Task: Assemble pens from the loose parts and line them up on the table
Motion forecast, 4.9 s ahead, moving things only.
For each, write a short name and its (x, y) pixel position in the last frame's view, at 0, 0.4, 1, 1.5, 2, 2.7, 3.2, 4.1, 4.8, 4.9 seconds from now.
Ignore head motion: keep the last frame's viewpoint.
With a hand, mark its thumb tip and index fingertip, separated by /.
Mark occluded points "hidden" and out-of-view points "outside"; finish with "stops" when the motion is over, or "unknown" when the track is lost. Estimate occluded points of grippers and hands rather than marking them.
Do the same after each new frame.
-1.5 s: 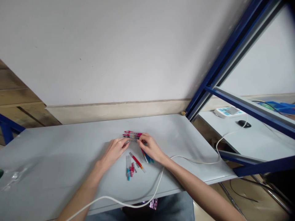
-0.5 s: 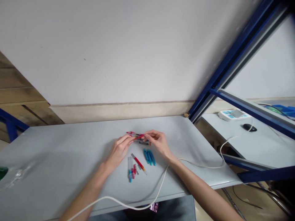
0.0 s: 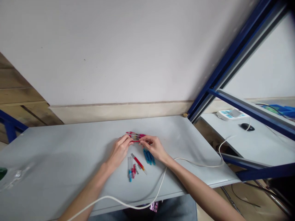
blue pen grip section: (152, 158) (152, 158) (152, 158) (152, 158) (152, 158) (155, 133) (146, 137) (143, 136) stops
left hand: (132, 141)/(135, 143) (132, 142)/(136, 144) (138, 146)/(138, 148) (133, 143)/(136, 141) (135, 145)/(137, 148) (133, 143)/(135, 144) (132, 143)/(133, 146) (135, 143)/(137, 144) (133, 140)/(134, 142) (133, 140)/(134, 141)
right hand: (141, 141)/(139, 143) (141, 141)/(139, 145) (139, 142)/(144, 152) (153, 131)/(150, 133) (153, 169)/(146, 149) (159, 127)/(150, 137) (146, 132)/(145, 140) (145, 134)/(143, 136) stops

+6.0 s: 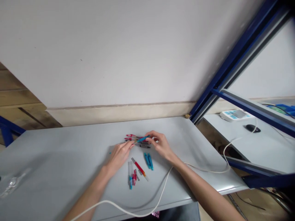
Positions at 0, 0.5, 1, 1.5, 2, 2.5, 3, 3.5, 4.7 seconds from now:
blue pen grip section: (143, 139) (158, 154) (154, 166) stops
small metal pen spring: hidden hidden hidden hidden (138, 175) (140, 139) (139, 143) (140, 144) (139, 147)
left hand: (133, 145)/(136, 143) (129, 142)/(132, 142) (129, 142)/(132, 142) (130, 144)/(133, 144) (131, 144)/(133, 145) (132, 145)/(134, 146) (136, 148)/(138, 149) stops
right hand: (147, 137)/(145, 137) (157, 149)/(157, 151) (147, 166)/(146, 163) (140, 174)/(138, 175) (138, 177)/(138, 174) (141, 142)/(142, 141) (141, 144)/(143, 142) (141, 143)/(144, 142) (139, 147)/(143, 147)

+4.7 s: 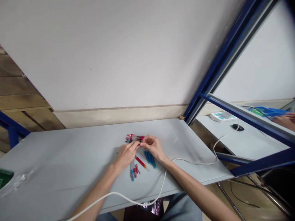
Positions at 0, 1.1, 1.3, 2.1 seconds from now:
blue pen grip section: (153, 161) (153, 161) (153, 161) (145, 137)
right hand: (140, 143)/(143, 143) (154, 166)/(149, 148) (155, 171)/(149, 149) (141, 139)/(141, 135)

